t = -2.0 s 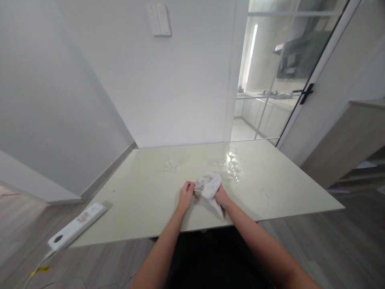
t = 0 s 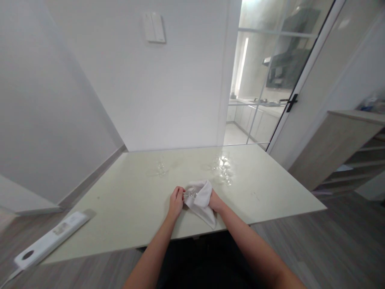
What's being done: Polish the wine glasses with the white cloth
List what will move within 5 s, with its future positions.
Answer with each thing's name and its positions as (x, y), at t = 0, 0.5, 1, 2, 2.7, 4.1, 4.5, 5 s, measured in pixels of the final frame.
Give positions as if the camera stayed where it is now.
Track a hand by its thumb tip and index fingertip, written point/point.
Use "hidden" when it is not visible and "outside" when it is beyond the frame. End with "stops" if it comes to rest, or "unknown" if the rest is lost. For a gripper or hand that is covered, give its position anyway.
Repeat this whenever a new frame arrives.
white cloth: (202, 199) (202, 199) (202, 198) (202, 206) (201, 206) (197, 200) (206, 199) (202, 209)
clear wine glass: (194, 192) (194, 191) (194, 194) (197, 200) (197, 198) (191, 194) (203, 189) (198, 192)
left hand: (183, 188)/(185, 193) (179, 188)/(182, 193) (180, 188)/(183, 195) (184, 191)/(187, 197) (183, 189)/(186, 196) (175, 187)/(179, 193) (192, 195)/(195, 196) (191, 194)/(190, 192)
right hand: (197, 198)/(196, 189) (200, 195)/(198, 188) (200, 194)/(199, 190) (197, 203)/(195, 200) (197, 201)/(195, 200) (200, 199)/(199, 195) (203, 189)/(201, 188) (195, 202)/(194, 200)

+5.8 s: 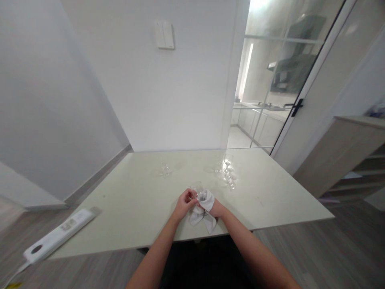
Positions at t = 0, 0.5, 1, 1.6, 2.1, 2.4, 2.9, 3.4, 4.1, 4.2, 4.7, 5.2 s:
white cloth: (205, 210) (203, 208) (204, 208) (204, 208) (204, 208) (204, 207) (207, 197) stops
clear wine glass: (198, 193) (196, 193) (196, 193) (195, 192) (195, 192) (195, 192) (193, 190) (193, 190) (192, 189) stops
left hand: (198, 200)/(195, 196) (198, 201)/(196, 193) (199, 201)/(198, 194) (199, 200)/(198, 194) (199, 200)/(197, 194) (198, 199)/(197, 193) (192, 193)/(192, 188) stops
right hand: (195, 205)/(195, 208) (194, 205)/(190, 204) (194, 205)/(191, 201) (195, 205)/(192, 204) (194, 206)/(191, 204) (195, 206)/(193, 203) (211, 186)/(207, 187) (210, 187)/(207, 186) (208, 190)/(208, 187) (208, 190)/(207, 187) (204, 194)/(203, 188) (203, 194)/(202, 187)

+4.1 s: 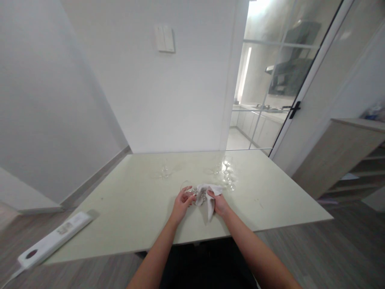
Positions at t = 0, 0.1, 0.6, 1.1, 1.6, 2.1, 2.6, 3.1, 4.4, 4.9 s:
white cloth: (208, 198) (208, 198) (206, 200) (205, 200) (204, 204) (204, 204) (204, 204) (204, 205) (209, 227) (212, 226)
clear wine glass: (191, 191) (191, 191) (189, 191) (189, 191) (185, 189) (188, 189) (188, 189) (190, 188) (204, 188) (213, 183)
left hand: (195, 195)/(192, 188) (193, 194)/(190, 187) (193, 195)/(189, 187) (194, 196)/(190, 188) (189, 193)/(185, 186) (192, 194)/(187, 187) (192, 194)/(187, 187) (193, 194)/(188, 187) (205, 197)/(209, 190) (219, 193)/(218, 183)
right hand: (208, 192)/(207, 189) (207, 192)/(207, 189) (203, 196)/(202, 190) (203, 196)/(201, 189) (201, 198)/(201, 193) (201, 197)/(201, 194) (202, 198)/(201, 194) (201, 197)/(201, 194) (203, 219)/(202, 208) (206, 214)/(205, 205)

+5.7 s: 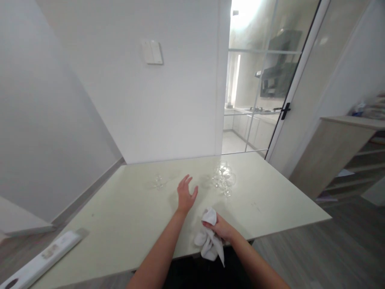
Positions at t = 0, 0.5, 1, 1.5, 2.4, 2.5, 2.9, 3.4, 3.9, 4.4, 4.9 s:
white cloth: (209, 236) (209, 236) (205, 208) (205, 206) (203, 211) (202, 212) (201, 210) (202, 212) (204, 201) (202, 206) (203, 209)
clear wine glass: (159, 181) (159, 181) (191, 201) (197, 209) (196, 208) (196, 207) (192, 207) (193, 205) (194, 203) (193, 205) (193, 209)
left hand: (195, 187)/(191, 178) (168, 174)/(153, 172) (193, 206)/(191, 191) (196, 216)/(198, 203) (187, 207)/(189, 208) (184, 203)/(187, 208) (181, 198)/(185, 205) (180, 198)/(184, 206) (178, 197)/(182, 204) (182, 198)/(185, 207) (181, 199)/(184, 208)
right hand: (202, 224)/(203, 215) (204, 220)/(204, 214) (207, 203)/(199, 203) (196, 211)/(197, 202) (207, 200)/(204, 200) (204, 202)/(202, 203) (195, 213)/(197, 206) (205, 201)/(202, 205) (202, 206)/(200, 204) (195, 216)/(197, 198) (194, 217)/(195, 206)

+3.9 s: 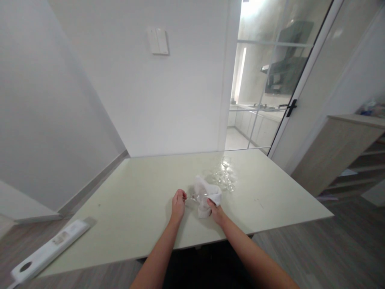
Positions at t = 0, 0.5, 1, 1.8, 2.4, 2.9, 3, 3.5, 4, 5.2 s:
white cloth: (208, 195) (206, 200) (206, 203) (207, 205) (206, 203) (207, 201) (207, 201) (210, 202) stops
right hand: (206, 200)/(203, 198) (199, 209)/(201, 192) (198, 210)/(199, 200) (209, 194)/(206, 199) (204, 199)/(206, 195) (211, 194)/(210, 192) (207, 198)/(206, 194) (201, 207)/(201, 198) (202, 205)/(202, 196) (201, 204)/(204, 196)

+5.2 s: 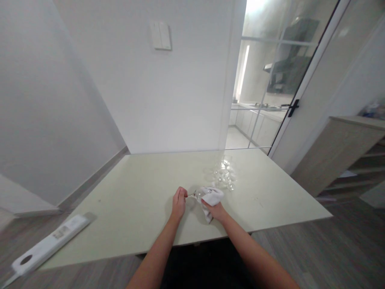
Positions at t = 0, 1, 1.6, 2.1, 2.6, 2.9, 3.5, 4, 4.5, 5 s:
white cloth: (211, 200) (209, 202) (208, 201) (209, 201) (209, 201) (213, 199) (203, 176) (203, 179) (196, 187) (196, 189)
clear wine glass: (200, 195) (199, 196) (200, 196) (199, 196) (200, 196) (202, 196) (196, 172) (199, 174) (191, 179) (190, 180)
left hand: (183, 188)/(186, 196) (183, 188)/(186, 197) (183, 188)/(186, 196) (184, 188)/(187, 197) (189, 190)/(187, 197) (194, 194)/(191, 197) (195, 178)/(195, 181) (196, 181)/(201, 183) (188, 180)/(187, 174) (187, 178)/(189, 172)
right hand: (201, 201)/(204, 194) (200, 203)/(202, 196) (200, 202)/(201, 197) (200, 202)/(201, 196) (200, 201)/(201, 196) (204, 196)/(205, 193) (202, 171)/(195, 172) (196, 178)/(196, 178) (187, 187)/(184, 184) (186, 188)/(186, 187)

